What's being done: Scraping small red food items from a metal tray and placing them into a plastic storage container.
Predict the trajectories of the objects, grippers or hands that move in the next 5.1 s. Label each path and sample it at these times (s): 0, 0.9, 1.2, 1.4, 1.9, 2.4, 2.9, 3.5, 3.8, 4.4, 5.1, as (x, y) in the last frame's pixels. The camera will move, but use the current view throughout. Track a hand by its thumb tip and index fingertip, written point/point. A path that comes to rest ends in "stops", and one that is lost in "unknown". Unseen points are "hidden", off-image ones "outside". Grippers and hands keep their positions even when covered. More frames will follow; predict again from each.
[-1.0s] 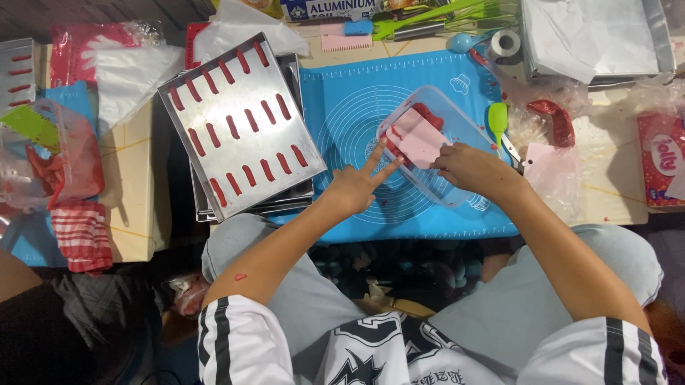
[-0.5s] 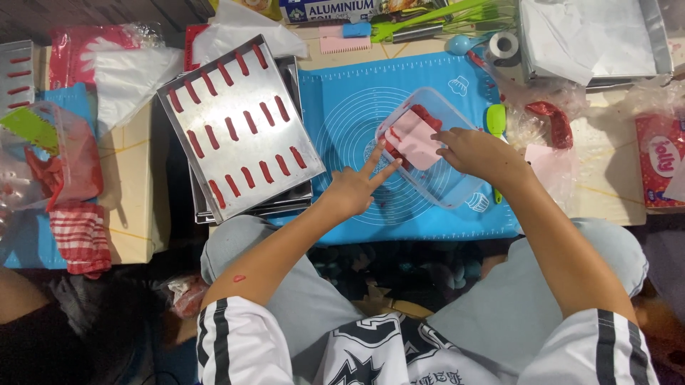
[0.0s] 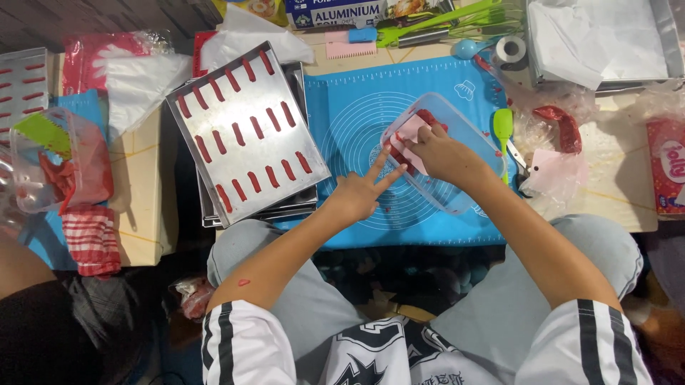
right hand: (416, 151)/(402, 145) (416, 163)/(401, 157) (420, 146)/(405, 138) (421, 144)/(406, 135) (412, 160)/(394, 148) (421, 139)/(406, 128) (412, 163)/(395, 151) (426, 170)/(412, 169) (438, 183)/(421, 155) (428, 169)/(402, 152) (419, 169)/(408, 160)

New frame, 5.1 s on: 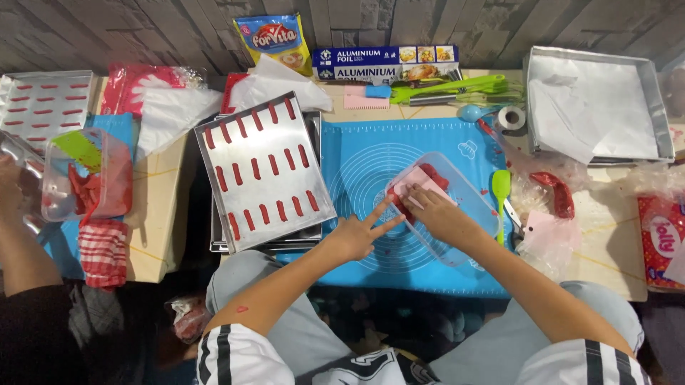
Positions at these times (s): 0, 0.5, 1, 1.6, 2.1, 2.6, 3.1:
pink plastic dough scraper: (418, 187) (432, 186) (486, 209) (429, 224) stops
clear plastic container with red dough: (443, 207) (445, 205) (447, 207) (432, 205) (417, 228) stops
left hand: (371, 243)/(399, 215) (372, 247)/(390, 225) (378, 239)/(408, 223) (388, 249)/(402, 235) (444, 299)/(445, 270) (425, 277)/(431, 238) (367, 280)/(392, 274)
right hand: (419, 211)/(409, 202) (457, 194)/(439, 187) (497, 202)/(496, 182) (484, 208)/(477, 200) (466, 253)/(414, 216) (414, 254)/(431, 207) (491, 267)/(488, 258)

